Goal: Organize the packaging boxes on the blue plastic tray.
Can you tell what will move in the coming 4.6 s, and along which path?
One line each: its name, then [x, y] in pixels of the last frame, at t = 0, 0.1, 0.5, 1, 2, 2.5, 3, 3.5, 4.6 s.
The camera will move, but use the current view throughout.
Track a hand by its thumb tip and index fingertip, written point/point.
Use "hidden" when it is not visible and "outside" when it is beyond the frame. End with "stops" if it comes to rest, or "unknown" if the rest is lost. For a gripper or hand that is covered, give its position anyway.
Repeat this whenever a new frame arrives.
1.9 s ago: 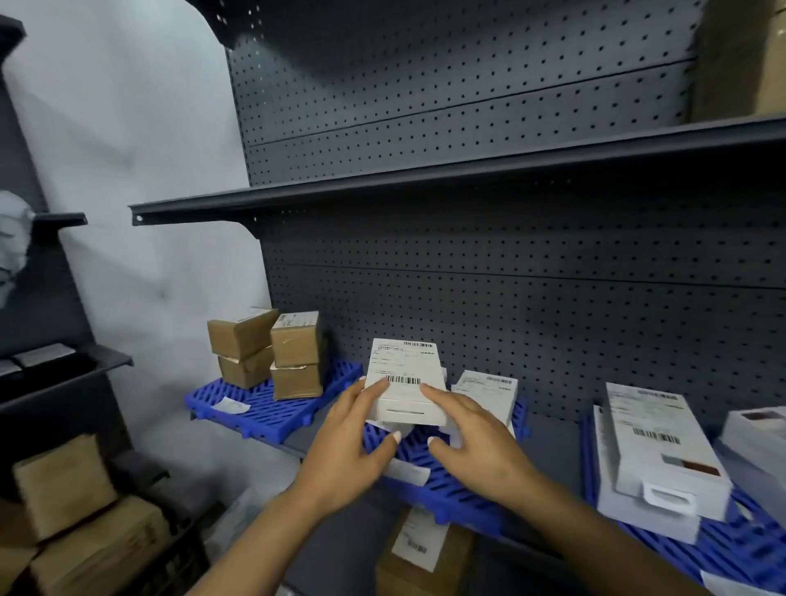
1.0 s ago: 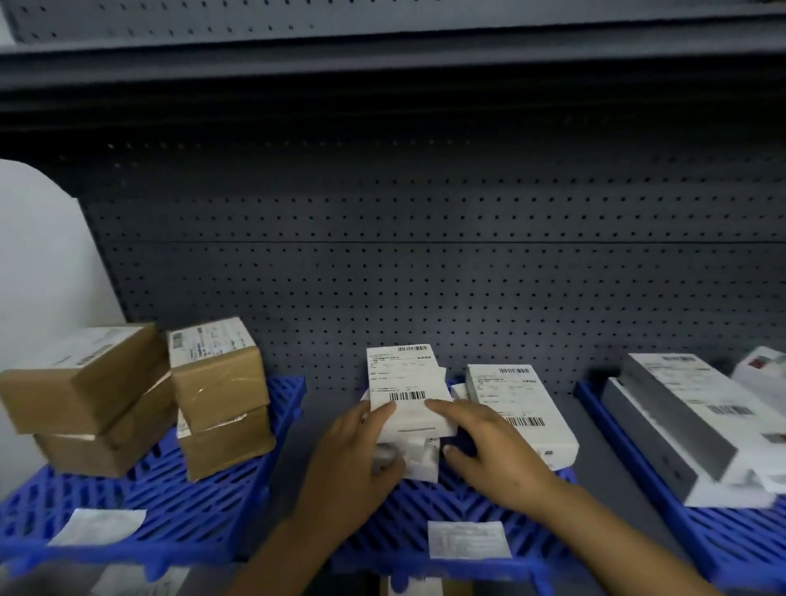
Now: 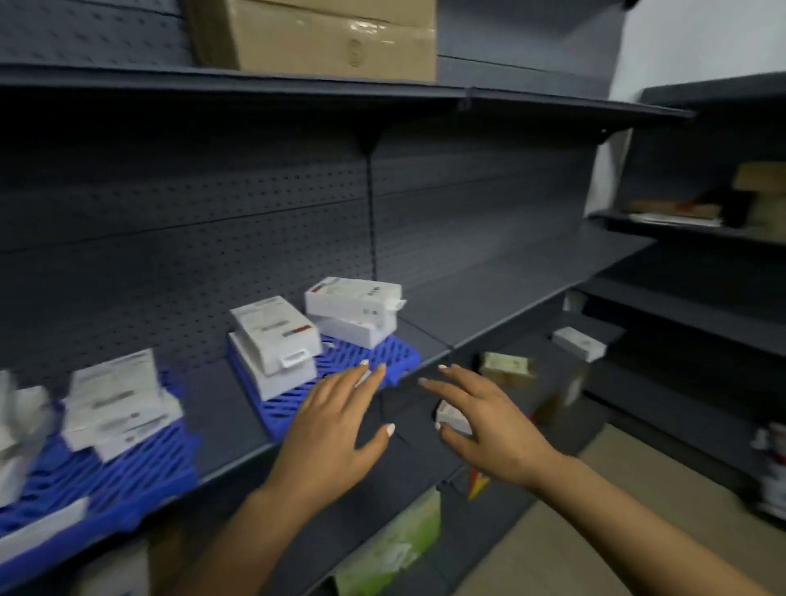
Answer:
white box with blue-marked label: [578, 343] [578, 343] [578, 343] [578, 343] [578, 343] [578, 343] [578, 343] [570, 335] [540, 350]
left hand: [390, 424]/[379, 368] [443, 431]/[430, 375] [571, 410]/[562, 357] [609, 322]/[606, 293] [642, 305]/[629, 291] [612, 308]/[595, 301] [603, 319]/[582, 319] [591, 341]/[571, 342] [531, 383]/[504, 387]
right hand: [438, 423]/[422, 380] [491, 422]/[475, 377] [600, 402]/[587, 358] [640, 334]/[632, 303] [672, 306]/[661, 288] [631, 306]/[618, 301] [598, 337]/[587, 324] [578, 354]/[567, 339] [556, 372]/[538, 351]

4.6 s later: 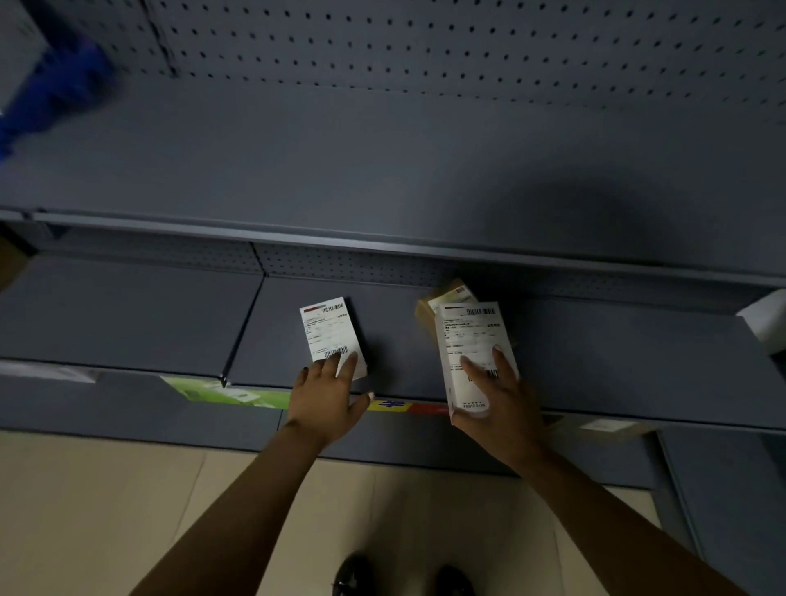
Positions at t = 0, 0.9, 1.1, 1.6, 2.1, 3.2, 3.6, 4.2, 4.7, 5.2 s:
white box with red-marked label: [332, 337] [325, 348] [304, 359] [57, 446] outside outside outside outside outside outside
white box with blue-marked label: [475, 356] [467, 364] [440, 363] [234, 388] outside outside outside outside outside outside
left hand: [372, 391]/[350, 358] [361, 371]/[342, 337] [340, 398]/[322, 370] [78, 548]/[70, 478] unknown
right hand: [450, 412]/[467, 354] [448, 415]/[458, 359] [427, 422]/[427, 361] [220, 495]/[188, 410] unknown

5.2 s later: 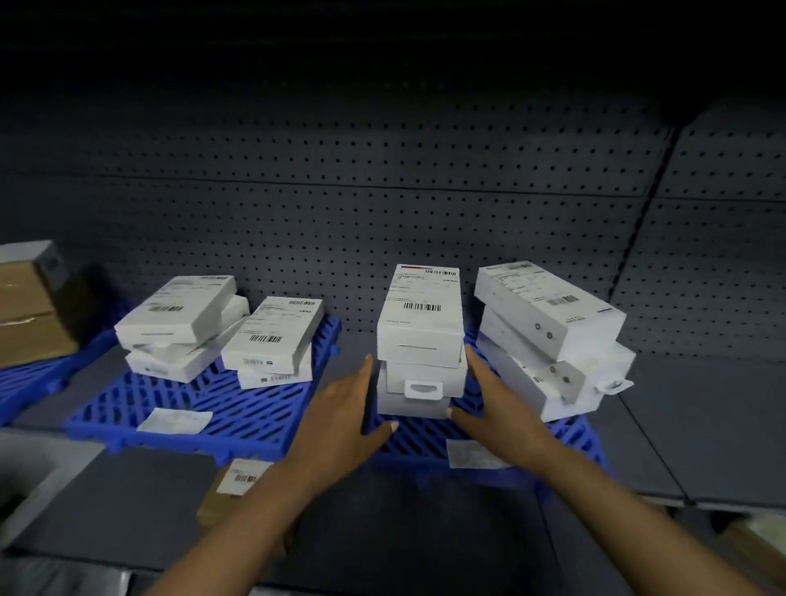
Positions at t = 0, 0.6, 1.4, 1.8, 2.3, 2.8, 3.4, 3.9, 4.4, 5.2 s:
white box with red-marked label: [422, 311] [416, 309] [417, 305] [419, 299] [417, 296] [421, 297] [422, 296] stops
white box with hang tab: [422, 377] [414, 377] [416, 372] [418, 364] [413, 359] [412, 359] [414, 358] [421, 359] [420, 357] [432, 354]
long white box: [414, 407] [412, 406] [414, 402] [416, 391] [412, 387] [410, 386] [411, 387] [419, 387] [417, 385] [433, 385]
left hand: [401, 417]/[366, 344] [390, 385]/[388, 352] [385, 376]/[385, 358] [390, 366]/[389, 348] [392, 348]/[378, 296] [393, 333]/[386, 274] [396, 346]/[381, 281] [391, 374]/[390, 342] [388, 372]/[387, 342] [442, 337]/[431, 264]
right hand: [445, 411]/[464, 335] [431, 394]/[446, 345] [437, 384]/[442, 345] [438, 375]/[445, 341] [451, 350]/[465, 307] [441, 342]/[445, 290] [439, 352]/[473, 286] [440, 379]/[449, 361] [438, 376]/[447, 361] [527, 360]/[534, 308]

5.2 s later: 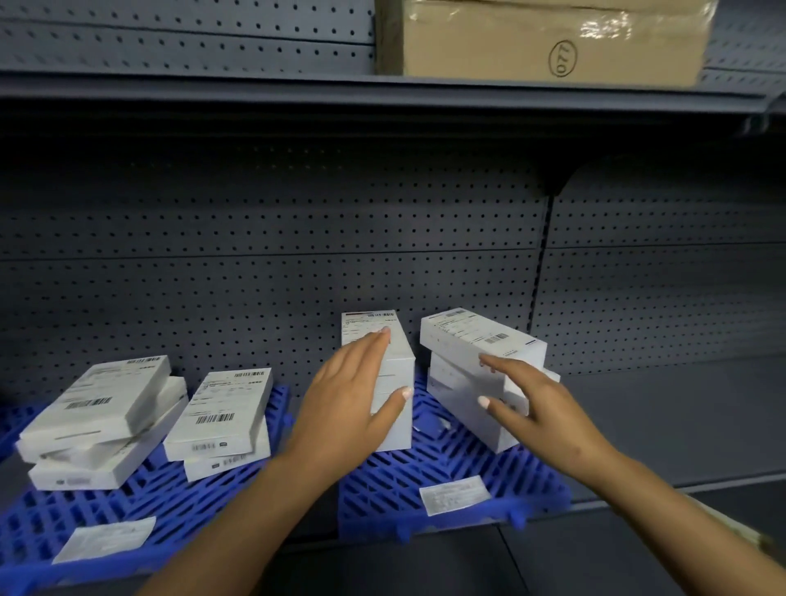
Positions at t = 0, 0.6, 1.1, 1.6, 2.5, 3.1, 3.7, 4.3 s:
white box with blue-marked label: [483, 343] [483, 343] [479, 346] [467, 345] [467, 345] [490, 343] stops
white box with hang tab, second: [491, 383] [491, 383] [517, 401] [497, 403] [490, 398] [509, 396] stops
long white box, second: [479, 420] [479, 420] [523, 432] [504, 432] [496, 425] [513, 423] [509, 424] [506, 426]
left hand: [408, 385]/[388, 321] [513, 423]/[473, 362] [529, 431]/[483, 390] [492, 418]/[469, 385] [488, 413]/[463, 386] [493, 384]/[482, 335] [481, 386]/[478, 342] [482, 383]/[476, 337]
right hand: [481, 395]/[477, 349] [563, 406]/[568, 363] [542, 415]/[537, 398] [525, 415]/[515, 393] [516, 412]/[507, 389] [522, 379]/[512, 333] stops

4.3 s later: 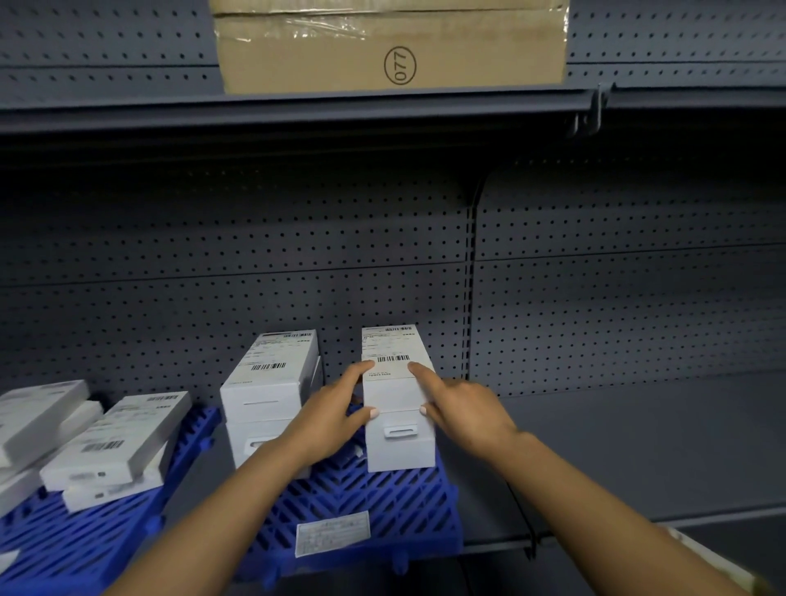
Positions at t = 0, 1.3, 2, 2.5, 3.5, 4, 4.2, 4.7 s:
flat white box, fourth: [119, 436] [119, 436] [119, 436] [119, 436] [120, 435] [135, 423] [139, 422] [144, 418]
flat white box, fifth: [114, 490] [114, 490] [114, 490] [114, 490] [107, 490] [122, 478] [128, 475] [136, 469]
left hand: [379, 408]/[376, 358] [381, 441]/[368, 410] [318, 498]/[306, 451] [204, 529]/[199, 471] [79, 492]/[103, 441] [90, 465]/[114, 418] [95, 463]/[117, 420] [103, 458]/[126, 416]
right hand: [424, 398]/[412, 353] [433, 436]/[436, 435] [391, 510]/[378, 466] [242, 533]/[241, 478] [131, 472]/[148, 424] [138, 460]/[155, 412] [145, 459]/[161, 410] [151, 452]/[165, 406]

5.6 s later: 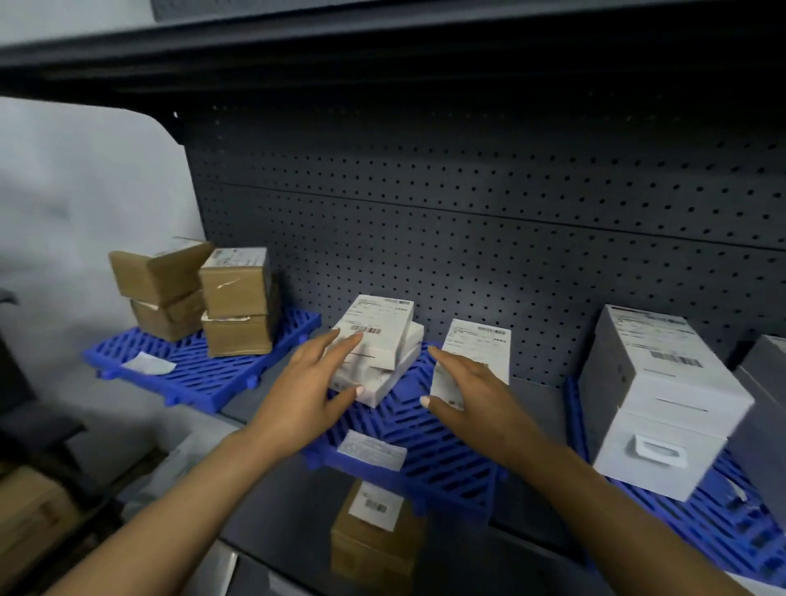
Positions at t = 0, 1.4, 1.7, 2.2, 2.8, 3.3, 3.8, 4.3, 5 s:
flat white box, second: [378, 366] [366, 378] [369, 381] [366, 376] [368, 363] stops
flat white box, third: [375, 388] [361, 398] [364, 400] [360, 393] [362, 379] stops
left hand: [359, 385]/[359, 329] [332, 356]/[338, 313] [337, 375]/[339, 319] [333, 370]/[337, 316] [338, 351]/[344, 304] [342, 335]/[350, 302] [343, 340]/[349, 304] [340, 359]/[346, 305] [341, 355]/[351, 300]
right hand: [419, 392]/[429, 338] [368, 372]/[377, 326] [374, 376]/[381, 324] [368, 379]/[381, 325] [370, 367]/[384, 315] [364, 356]/[389, 313] [364, 349]/[391, 312] [367, 356]/[392, 313] [368, 361]/[390, 307]

